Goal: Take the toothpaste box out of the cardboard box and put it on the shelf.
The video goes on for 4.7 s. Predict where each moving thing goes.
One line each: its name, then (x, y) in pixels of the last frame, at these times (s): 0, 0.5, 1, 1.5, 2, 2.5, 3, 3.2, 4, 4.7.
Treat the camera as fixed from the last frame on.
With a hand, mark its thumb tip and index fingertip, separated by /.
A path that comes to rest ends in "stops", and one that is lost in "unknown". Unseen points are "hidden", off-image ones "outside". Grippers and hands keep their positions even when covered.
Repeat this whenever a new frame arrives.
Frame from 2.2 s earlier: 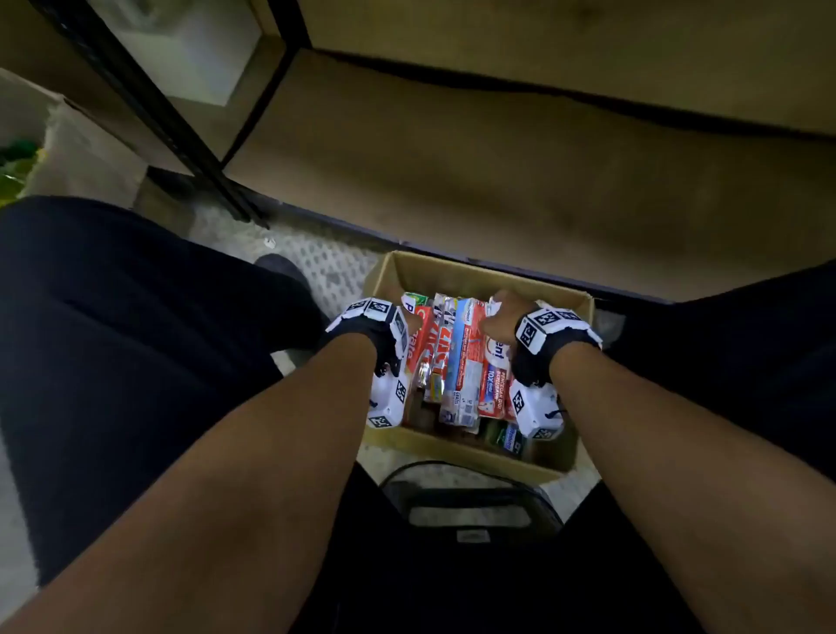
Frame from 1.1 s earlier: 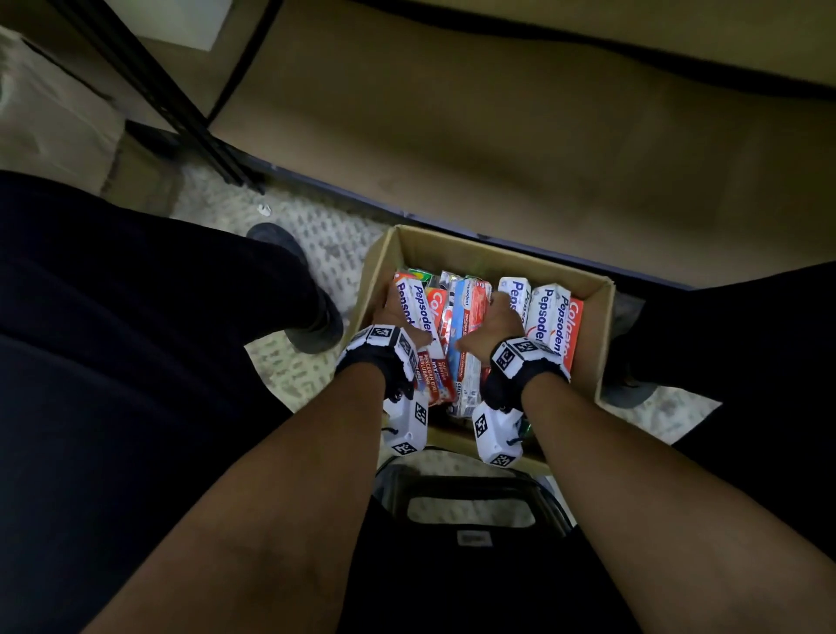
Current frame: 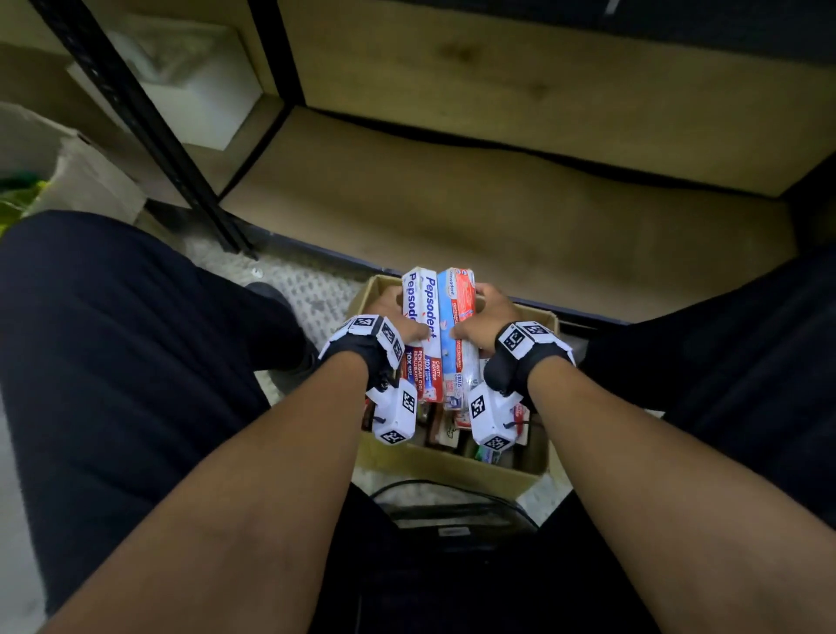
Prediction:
white and red Pepsodent toothpaste box: (421, 333) (432, 243) (514, 3) outside outside outside outside outside stops
blue and red toothpaste box: (457, 336) (523, 260) (664, 32) outside outside outside outside outside stops
left hand: (431, 336)/(411, 298) (441, 258)/(434, 157) outside outside outside outside outside outside (420, 287)/(416, 296) (432, 338)/(427, 319)
right hand: (454, 334)/(464, 293) (522, 252)/(532, 177) outside outside outside outside outside (685, 5)/(643, 25) (483, 299)/(472, 308) (465, 335)/(475, 321)

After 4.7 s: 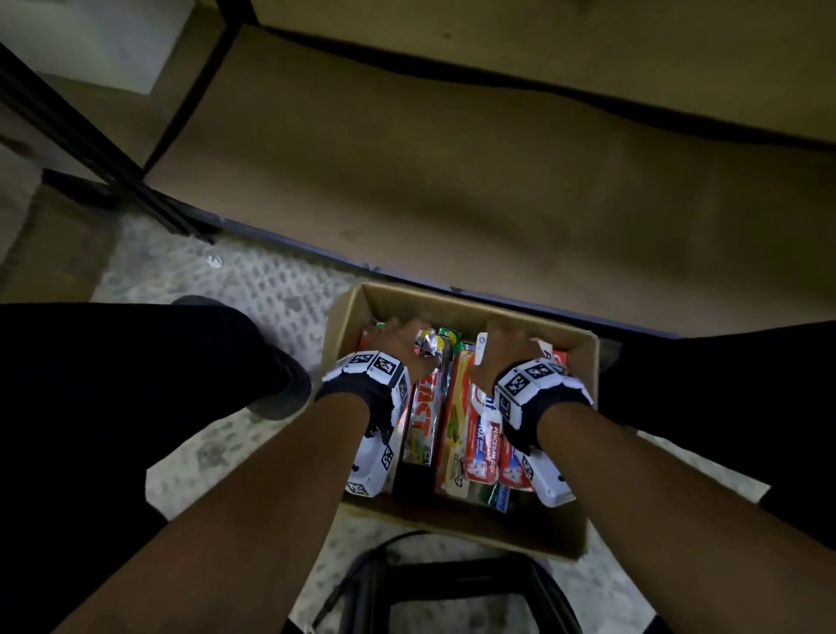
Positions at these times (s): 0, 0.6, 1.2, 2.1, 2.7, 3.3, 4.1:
silver Zact toothpaste box: (425, 403) (428, 401) (419, 405) (427, 418) (432, 390) (441, 393) (711, 344)
white and red Pepsodent toothpaste box: (483, 418) (484, 412) (464, 411) (464, 409) (467, 393) (495, 379) outside
left hand: (435, 361)/(428, 330) (438, 392)/(435, 338) (414, 381)/(397, 348) (436, 407)/(411, 346) (443, 363)/(416, 327) (459, 353)/(422, 312) unknown
right hand: (478, 359)/(491, 336) (476, 393)/(488, 329) (448, 395)/(469, 356) (445, 392)/(466, 350) (445, 383)/(457, 340) (490, 358)/(501, 299) unknown

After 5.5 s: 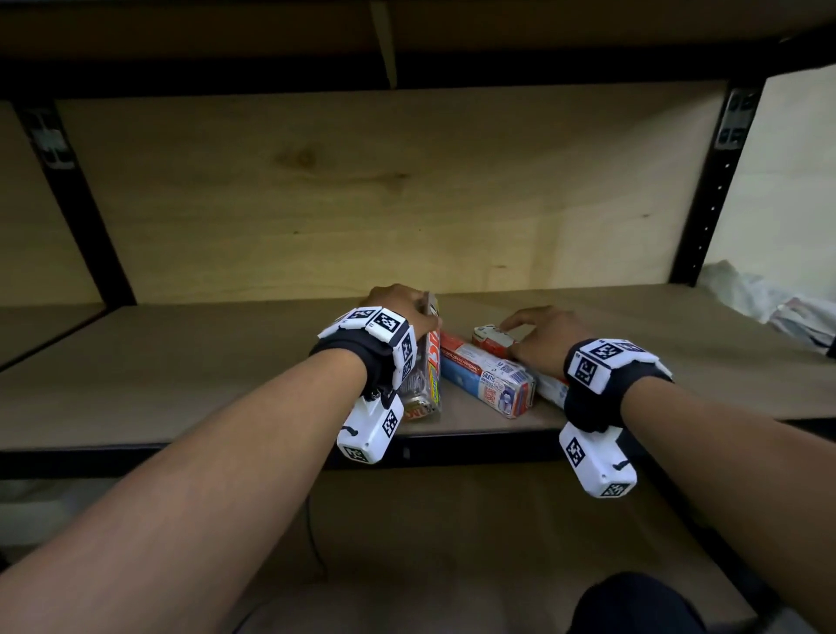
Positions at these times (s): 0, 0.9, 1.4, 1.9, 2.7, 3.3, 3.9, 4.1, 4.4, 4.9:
silver Zact toothpaste box: (426, 359) (420, 363) (416, 392) stops
white and red Pepsodent toothpaste box: (520, 362) (530, 376) (561, 370) stops
left hand: (439, 315)/(431, 309) (434, 390)/(419, 377) (388, 555)/(372, 555) outside outside outside outside outside outside outside
right hand: (507, 348)/(500, 331) (506, 358)/(484, 354) (439, 546)/(422, 555) outside outside outside outside outside outside outside

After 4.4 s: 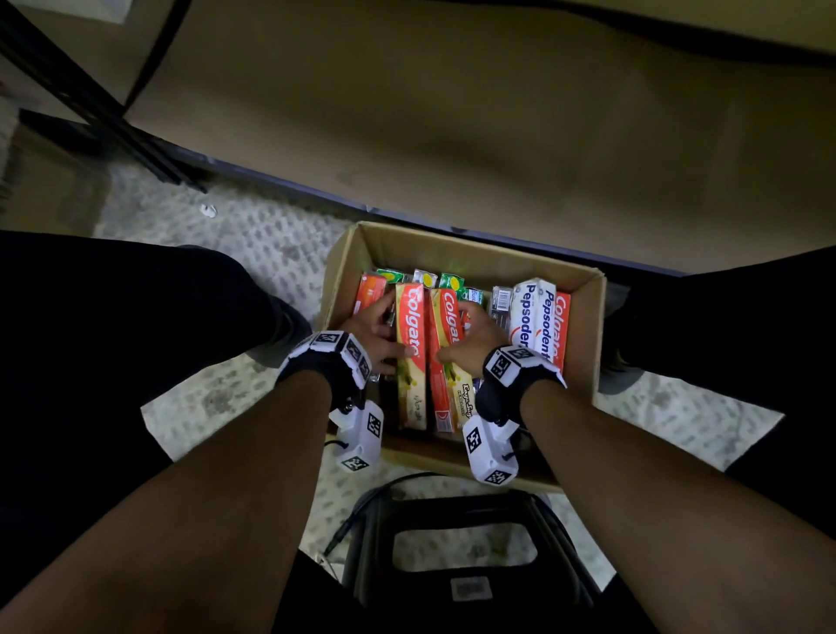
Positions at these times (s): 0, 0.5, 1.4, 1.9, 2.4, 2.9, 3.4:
red and cream Colgate toothpaste box: (411, 356) (416, 350) (430, 296) hidden hidden hidden hidden
red and cream Colgate toothpaste box: (451, 361) (455, 356) (517, 299) (832, 301) hidden hidden hidden
left hand: (414, 358)/(404, 298) (425, 338)/(408, 304) (442, 248)/(426, 213) unknown
right hand: (434, 359)/(453, 308) (430, 352)/(454, 300) (490, 278)/(522, 198) (762, 188)/outside unknown

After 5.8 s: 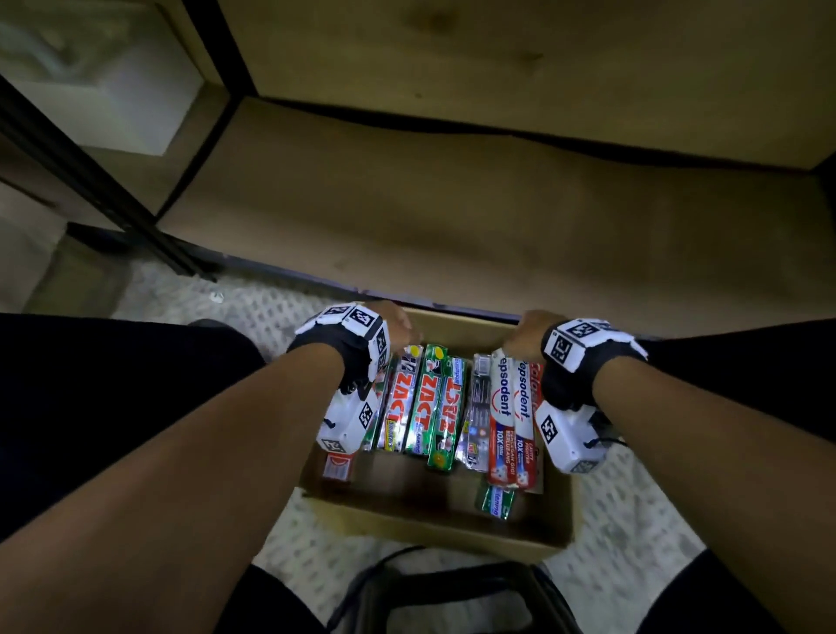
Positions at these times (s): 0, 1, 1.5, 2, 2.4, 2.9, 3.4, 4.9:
silver Zact toothpaste box: (400, 399) (406, 414) (403, 436) (396, 437) (408, 412) (410, 418) (414, 419) (487, 363)
white and red Pepsodent toothpaste box: (511, 418) (500, 413) (497, 426) (495, 427) (490, 424) (486, 421) (486, 419) (599, 349)
left hand: (419, 332)/(410, 344) (413, 381)/(399, 347) (412, 408)/(401, 361) (400, 430)/(399, 387) (425, 395)/(419, 361) (418, 424)/(415, 365) (416, 427)/(414, 375) (521, 321)/(468, 224)
right hand: (508, 349)/(515, 343) (499, 398)/(523, 343) (496, 409)/(513, 357) (497, 409)/(515, 352) (489, 406)/(498, 350) (478, 400)/(488, 344) (481, 407)/(500, 344) (573, 314)/(618, 256)

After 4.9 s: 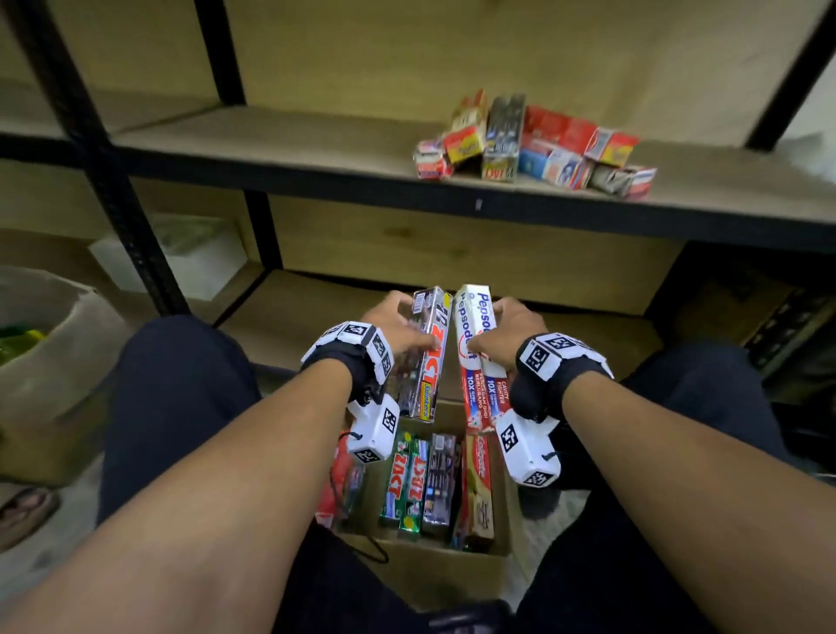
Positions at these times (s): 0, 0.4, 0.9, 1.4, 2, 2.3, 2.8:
silver Zact toothpaste box: (426, 353) (420, 216) (399, 116) (400, 143) (390, 148) (387, 137) (387, 137)
white and red Pepsodent toothpaste box: (481, 356) (515, 237) (513, 126) (491, 122) (471, 145) (471, 134) (472, 130)
left hand: (443, 343)/(418, 307) (434, 212)/(404, 167) (412, 109)/(396, 93) (419, 128)/(403, 123) (405, 125)/(401, 129) (413, 113)/(407, 123) (417, 199)/(415, 211)
right hand: (469, 343)/(487, 319) (504, 215)/(522, 197) (507, 100)/(512, 101) (487, 98)/(504, 95) (481, 110)/(489, 113) (480, 110)/(488, 122) (476, 208)/(478, 211)

